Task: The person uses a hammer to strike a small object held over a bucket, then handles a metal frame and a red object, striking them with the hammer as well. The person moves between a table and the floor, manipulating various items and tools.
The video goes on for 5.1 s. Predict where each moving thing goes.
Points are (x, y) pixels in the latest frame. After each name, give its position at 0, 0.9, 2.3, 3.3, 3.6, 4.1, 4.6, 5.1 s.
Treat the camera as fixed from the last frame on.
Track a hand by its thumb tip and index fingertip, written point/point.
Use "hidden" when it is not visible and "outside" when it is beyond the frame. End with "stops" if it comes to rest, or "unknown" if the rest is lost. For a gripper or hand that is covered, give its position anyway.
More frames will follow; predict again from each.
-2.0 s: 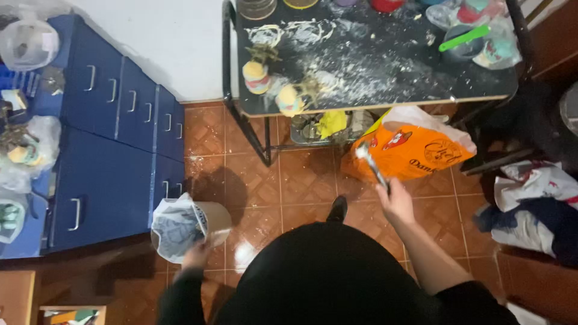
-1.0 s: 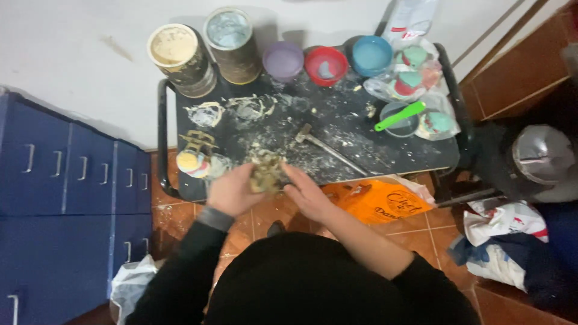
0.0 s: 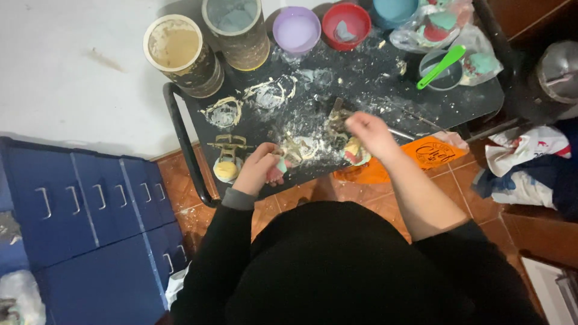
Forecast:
metal hammer: (397, 132) (381, 99) (92, 309) (14, 315) (46, 290) (95, 280) (236, 231) (337, 136)
red and green dental cast: (277, 168) hidden (104, 310) (60, 323) (94, 287) (70, 296) (63, 304) (63, 304)
brass frame with round plaster disc: (289, 153) (285, 143) outside outside (82, 300) (116, 300) (219, 256) (297, 159)
yellow and green dental cast: (355, 152) (325, 131) stops
brass hinged articulator frame: (340, 122) (316, 111) stops
left hand: (276, 156)/(282, 148) (285, 162)/(269, 148) outside outside (81, 301)/(88, 293) (58, 315)/(54, 313) (152, 282)/(138, 268) (209, 215)/(208, 205)
right hand: (347, 122)/(348, 131) (387, 112)/(394, 106) (128, 283)/(132, 272) (82, 298)/(79, 294) (97, 271)/(97, 266) (138, 269)/(141, 271) (241, 230)/(246, 233) (325, 153)/(330, 153)

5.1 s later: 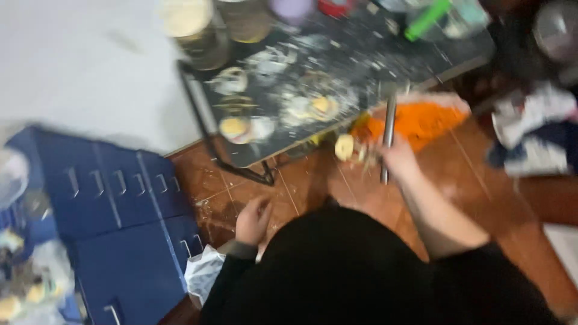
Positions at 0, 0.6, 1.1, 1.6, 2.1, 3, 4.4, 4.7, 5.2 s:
metal hammer: (389, 126) (442, 35) (427, 33) (305, 117) (217, 212) (231, 205) (236, 179) (225, 227) (201, 237)
brass frame with round plaster disc: (353, 149) (471, 52) (471, 52) (471, 52) hidden hidden hidden hidden hidden
yellow and green dental cast: (322, 107) (361, 89) (392, 75) (276, 162) (206, 247) (203, 244) (187, 255) stops
brass hinged articulator frame: (317, 86) (361, 65) (407, 56) (288, 147) (202, 234) (195, 229) (281, 224) hidden hidden
left hand: (270, 206)/(268, 198) (371, 100)/(348, 72) (397, 91)/(383, 60) (287, 175)/(259, 159) (218, 255)/(185, 255) (215, 255)/(185, 249) (208, 263)/(169, 250) (204, 266)/(170, 249) (208, 258)/(168, 254)
right hand: (374, 145)/(379, 144) (431, 60)/(443, 53) (410, 67)/(423, 61) (325, 141)/(331, 138) (233, 213)/(242, 212) (250, 215)/(260, 208) (252, 195)/(252, 190) (244, 234)/(244, 226) (216, 250)/(224, 252)

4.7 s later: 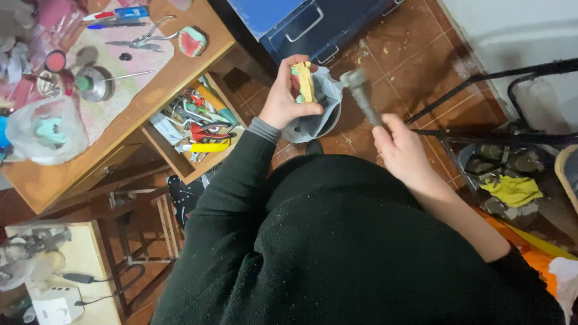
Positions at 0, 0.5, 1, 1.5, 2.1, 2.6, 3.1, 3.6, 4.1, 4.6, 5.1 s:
metal hammer: (367, 107) (370, 91) (362, 86) (360, 86) (341, 106) (370, 69) (338, 50) (344, 74) (331, 102) (325, 101) (323, 99)
yellow and green dental cast: (303, 83) (302, 86) (308, 92) (309, 90) (309, 86) (301, 86) (299, 87) (290, 78) (302, 77) (302, 75) (294, 79)
left hand: (322, 111)/(307, 60) (326, 110)/(299, 61) (329, 113)/(302, 70) (328, 111)/(301, 69) (328, 107)/(302, 63) (323, 114)/(298, 55) (307, 75)/(329, 80) (278, 62)/(300, 64) (290, 65)/(306, 68) (290, 65)/(307, 68) (284, 65)/(308, 71)
right hand: (376, 132)/(378, 125) (370, 117)/(361, 126) (361, 119)/(367, 127) (359, 119)/(361, 126) (353, 122)/(362, 131) (364, 96)/(365, 103) (314, 95)/(326, 86) (342, 102)/(349, 102) (346, 121)/(352, 121) (338, 119)/(345, 122) (335, 117)/(343, 119)

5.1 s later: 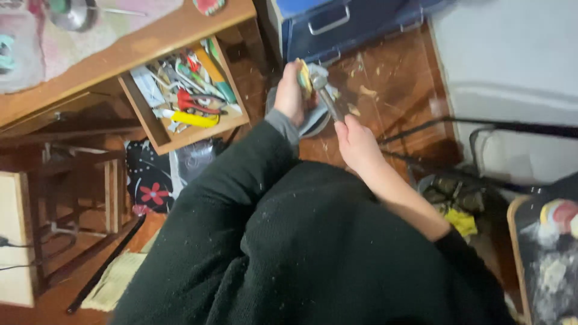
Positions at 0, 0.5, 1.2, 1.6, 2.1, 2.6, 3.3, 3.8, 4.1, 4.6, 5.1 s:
metal hammer: (330, 103) (328, 102) (325, 104) (352, 84) (336, 94) (333, 102) (386, 67) (366, 97) (366, 100) (357, 99) (342, 100)
yellow and green dental cast: (304, 77) (304, 81) (307, 87) (301, 82) (306, 77) (309, 81) (338, 81) (330, 75) (322, 73) (315, 74) (313, 79)
left hand: (297, 60)/(319, 72) (293, 65)/(307, 72) (296, 70)/(312, 76) (288, 66)/(305, 75) (295, 60)/(310, 73) (299, 63)/(313, 72) (347, 80)/(334, 42) (331, 57)/(337, 46) (305, 40)/(329, 52) (302, 44)/(318, 56) (301, 49)/(314, 63)
right hand: (338, 123)/(344, 126) (337, 121)/(340, 126) (333, 124)/(340, 128) (353, 111)/(350, 121) (340, 121)/(345, 124) (338, 124)/(346, 130) (341, 103)/(358, 106) (342, 109)/(351, 94) (362, 127)/(370, 128) (369, 128)/(360, 131) (353, 128)/(354, 136)

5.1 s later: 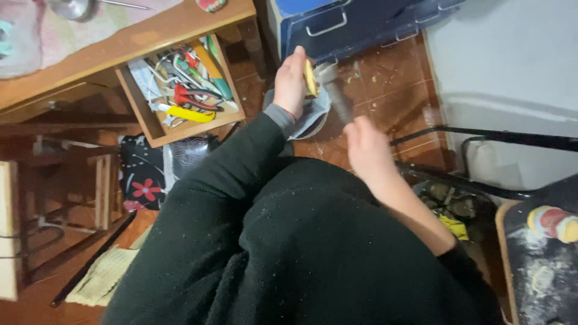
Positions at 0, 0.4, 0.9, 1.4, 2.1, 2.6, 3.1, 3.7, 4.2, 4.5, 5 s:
metal hammer: (339, 99) (329, 108) (331, 99) (331, 97) (334, 97) (340, 90) (379, 79) (373, 89) (362, 111) (365, 109) (385, 97)
yellow and green dental cast: (310, 78) (307, 80) (307, 82) (309, 86) (311, 88) (309, 79) (340, 108) (342, 88) (315, 77) (320, 82) (313, 74)
left hand: (298, 48)/(312, 62) (297, 52)/(307, 67) (297, 54)/(309, 66) (299, 60)/(307, 71) (307, 67)/(306, 71) (300, 52)/(307, 59) (341, 126)/(355, 80) (336, 68)/(350, 68) (311, 64)/(323, 54) (312, 69)/(330, 66) (303, 58)/(318, 56)
right hand: (348, 128)/(349, 135) (340, 132)/(346, 138) (342, 122)/(345, 127) (342, 120)/(344, 122) (344, 123)/(346, 119) (351, 116)/(348, 126) (352, 107)/(346, 99) (349, 118)/(378, 84) (366, 140)/(364, 140) (371, 138)/(365, 140) (378, 129)/(371, 135)

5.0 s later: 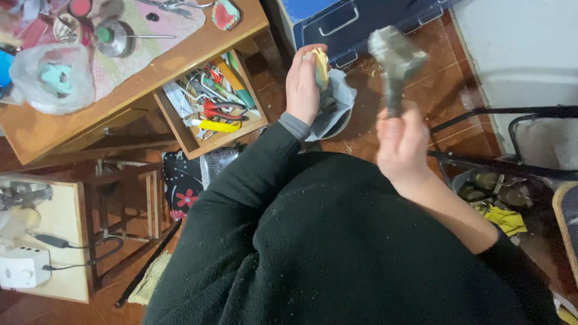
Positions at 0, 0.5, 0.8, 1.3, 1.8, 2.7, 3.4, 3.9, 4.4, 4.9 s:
metal hammer: (394, 83) (369, 78) (357, 89) (347, 99) (407, 71) (377, 96) (366, 104) (381, 90) (375, 88) (363, 94)
yellow and green dental cast: (320, 69) (313, 74) (322, 74) (324, 80) (318, 88) (331, 84) (324, 76) (315, 78) (312, 79) (310, 81)
left hand: (308, 54)/(324, 51) (300, 64)/(312, 66) (309, 63)/(320, 63) (310, 73)/(323, 70) (306, 60)/(332, 73) (334, 87)/(327, 53) (312, 52)/(332, 55) (303, 54)/(321, 58) (301, 56)/(317, 62) (300, 59)/(316, 65)
right hand: (389, 116)/(383, 122) (376, 111)/(375, 117) (364, 117)/(372, 123) (357, 125)/(364, 132) (409, 102)/(400, 114) (385, 125)/(377, 126) (379, 131)/(375, 135) (383, 122)/(379, 126) (381, 119)/(378, 125) (368, 123)/(370, 132)

